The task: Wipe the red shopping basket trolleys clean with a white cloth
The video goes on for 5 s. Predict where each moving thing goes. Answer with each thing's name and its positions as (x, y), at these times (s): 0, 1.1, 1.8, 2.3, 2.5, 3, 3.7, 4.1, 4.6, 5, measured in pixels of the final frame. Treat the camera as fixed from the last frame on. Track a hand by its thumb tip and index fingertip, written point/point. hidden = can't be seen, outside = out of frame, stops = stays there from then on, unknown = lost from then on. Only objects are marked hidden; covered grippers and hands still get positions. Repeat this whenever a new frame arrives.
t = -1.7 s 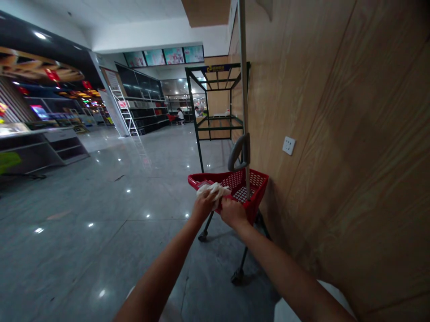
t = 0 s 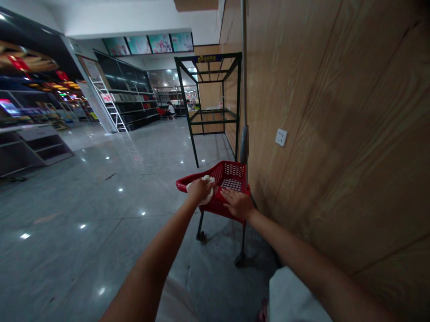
white cloth: hidden hidden (200, 188) (181, 193) (190, 195) (206, 208) (219, 206) (225, 209) stops
right hand: (225, 205)/(220, 194) (220, 203)/(215, 192) (220, 204)/(215, 193) (224, 205)/(218, 194) (233, 200)/(226, 190) (230, 193)/(224, 193) (227, 210)/(228, 204) (244, 209)/(241, 206) (249, 205)/(246, 202) (250, 205)/(246, 203)

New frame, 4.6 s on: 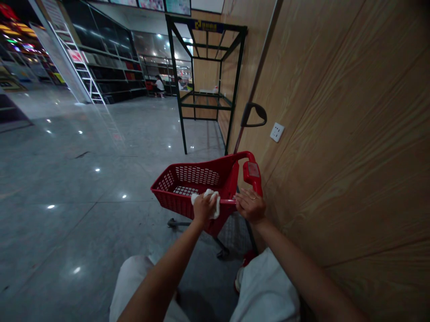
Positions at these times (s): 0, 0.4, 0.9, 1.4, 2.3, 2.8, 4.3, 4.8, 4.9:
white cloth: (208, 201) (209, 201) (216, 201) (217, 201) (213, 199) hidden (198, 198) (181, 204) (183, 205)
right hand: (237, 201)/(233, 198) (237, 200)/(234, 198) (237, 200)/(233, 198) (234, 204)/(229, 202) (233, 201)/(230, 201) (231, 200)/(228, 200) (232, 195)/(229, 196) (227, 197)/(224, 196) (223, 198)/(220, 196)

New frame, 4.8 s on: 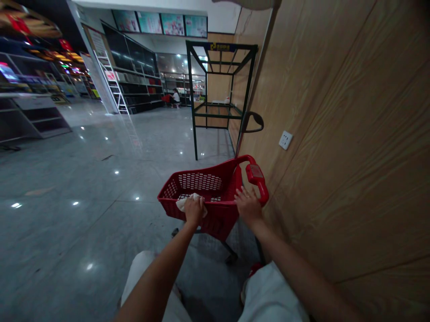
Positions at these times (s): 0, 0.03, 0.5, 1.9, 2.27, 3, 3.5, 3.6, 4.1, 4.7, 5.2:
red shopping basket trolley: (210, 191) (210, 190) (211, 195) (212, 192) (212, 196) (212, 195) (213, 195) (214, 195) (218, 194) stops
white cloth: (191, 204) (193, 204) (200, 212) (206, 212) (185, 219) (196, 215) (188, 218) (180, 221) (201, 229) (197, 232) (206, 229)
left hand: (203, 198)/(201, 200) (206, 199)/(203, 200) (209, 211)/(208, 205) (214, 209)/(211, 204) (190, 217)/(190, 212) (201, 214)/(205, 206) (190, 218)/(196, 209) (183, 221)/(188, 213) (202, 228)/(203, 220) (196, 232)/(200, 225) (216, 237)/(214, 224)
right hand: (234, 199)/(232, 198) (230, 200)/(227, 198) (224, 213)/(219, 203) (228, 208)/(223, 203) (232, 210)/(227, 205) (230, 210)/(225, 204) (234, 209)/(227, 202) (236, 208)/(229, 201) (214, 227)/(206, 216) (219, 236)/(216, 229) (220, 234)/(215, 229)

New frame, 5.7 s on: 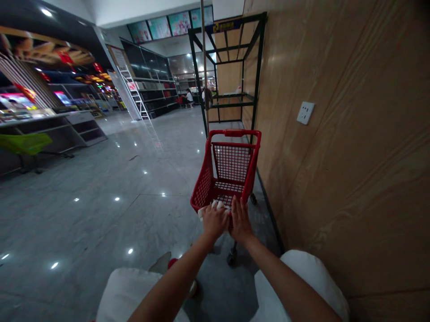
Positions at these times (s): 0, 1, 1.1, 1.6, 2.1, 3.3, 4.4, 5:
red shopping basket trolley: (225, 177) (222, 178) (222, 178) (222, 178) (222, 177) (221, 179) (207, 194) (206, 203)
white cloth: (214, 210) (208, 210) (211, 211) (207, 210) (205, 210) (195, 210) (205, 236) (195, 248)
left hand: (227, 212)/(225, 209) (217, 209)/(216, 207) (223, 211)/(221, 208) (218, 209)/(215, 205) (218, 208)/(217, 208) (203, 206)/(202, 205) (220, 235)/(216, 229) (215, 249)/(213, 242)
right hand: (231, 217)/(234, 201) (231, 219)/(226, 201) (230, 218)/(226, 202) (228, 219)/(225, 202) (227, 220)/(225, 202) (233, 215)/(227, 214) (197, 222)/(200, 223) (235, 252)/(228, 234)

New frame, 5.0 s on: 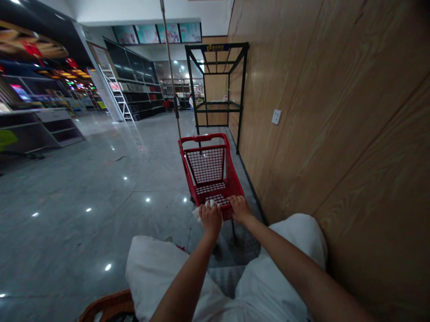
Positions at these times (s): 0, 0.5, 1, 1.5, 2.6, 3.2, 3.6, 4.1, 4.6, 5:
white cloth: (206, 209) (209, 211) (212, 210) (210, 210) (210, 212) (209, 211) (203, 211) (211, 217) (212, 200) (225, 198)
left hand: (220, 207)/(218, 205) (208, 216)/(213, 208) (211, 215)/(218, 208) (221, 211)/(225, 206) (223, 210)/(223, 207) (222, 211)/(222, 207) (206, 215)/(213, 207) (211, 221)/(218, 217) (211, 200)/(216, 196) (228, 203)/(231, 196)
right hand: (233, 212)/(228, 201) (232, 210)/(227, 199) (234, 212)/(227, 197) (235, 215)/(228, 195) (231, 217)/(225, 196) (227, 218)/(223, 197) (229, 214)/(224, 202) (231, 224)/(223, 213) (233, 219)/(228, 205) (235, 215)/(234, 199)

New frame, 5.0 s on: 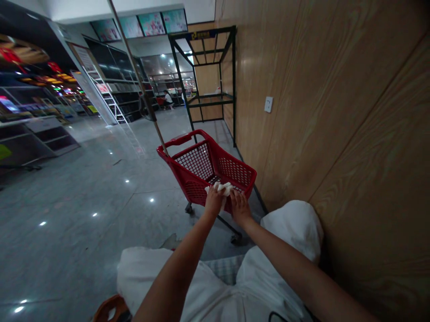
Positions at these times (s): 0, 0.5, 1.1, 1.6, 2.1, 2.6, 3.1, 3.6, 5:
red shopping basket trolley: (208, 174) (205, 173) (202, 175) (201, 177) (200, 175) (197, 177) (190, 180) (186, 183) (189, 184)
white cloth: (220, 191) (209, 186) (214, 197) (225, 199) (204, 195) (197, 195) (214, 201) (206, 200) hidden
left hand: (224, 195)/(227, 188) (208, 186)/(212, 173) (220, 189)/(218, 187) (233, 196)/(231, 190) (209, 192)/(209, 187) (205, 194)/(208, 190) (219, 199)/(222, 192) (216, 196)/(216, 194) unknown
right hand: (231, 207)/(230, 191) (241, 203)/(237, 189) (236, 203)/(232, 188) (234, 203)/(232, 190) (237, 201)/(232, 189) (236, 201)/(229, 190) (233, 202)/(227, 190) (230, 202)/(225, 188) (233, 198)/(226, 186)

